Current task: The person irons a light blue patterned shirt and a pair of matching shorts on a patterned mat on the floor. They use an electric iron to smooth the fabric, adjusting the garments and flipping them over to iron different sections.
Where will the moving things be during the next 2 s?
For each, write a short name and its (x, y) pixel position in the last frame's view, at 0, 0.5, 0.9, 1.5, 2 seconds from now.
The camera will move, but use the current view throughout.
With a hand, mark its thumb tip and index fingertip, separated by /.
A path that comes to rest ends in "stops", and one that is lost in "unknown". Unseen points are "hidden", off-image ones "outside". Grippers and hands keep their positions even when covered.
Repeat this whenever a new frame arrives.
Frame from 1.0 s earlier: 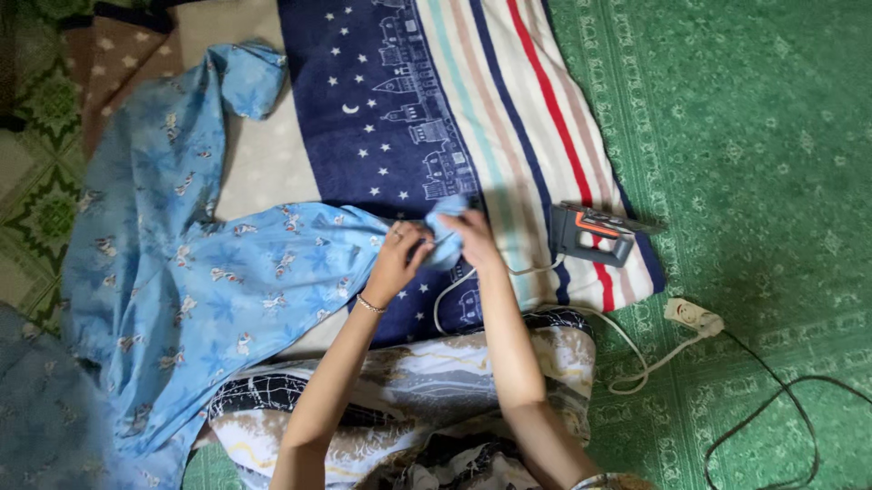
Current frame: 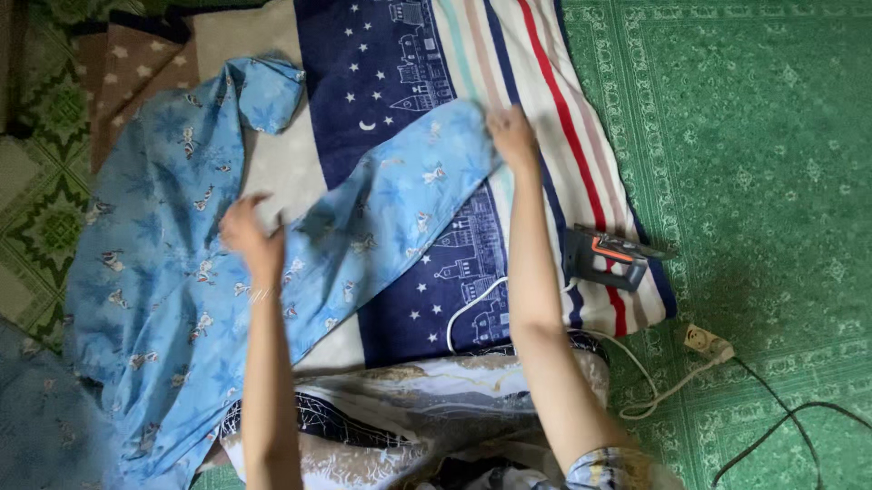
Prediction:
light blue patterned pants: (225, 265) (220, 282) (219, 293) (203, 318) (202, 324)
left hand: (282, 219)/(266, 203) (170, 425)/(139, 436) (188, 433)/(182, 459) (146, 475)/outside (102, 474)/(110, 474)
right hand: (490, 119)/(507, 115) (469, 163)/(484, 169) (491, 171)/(480, 169) (572, 167)/(555, 154) (603, 182)/(586, 158)

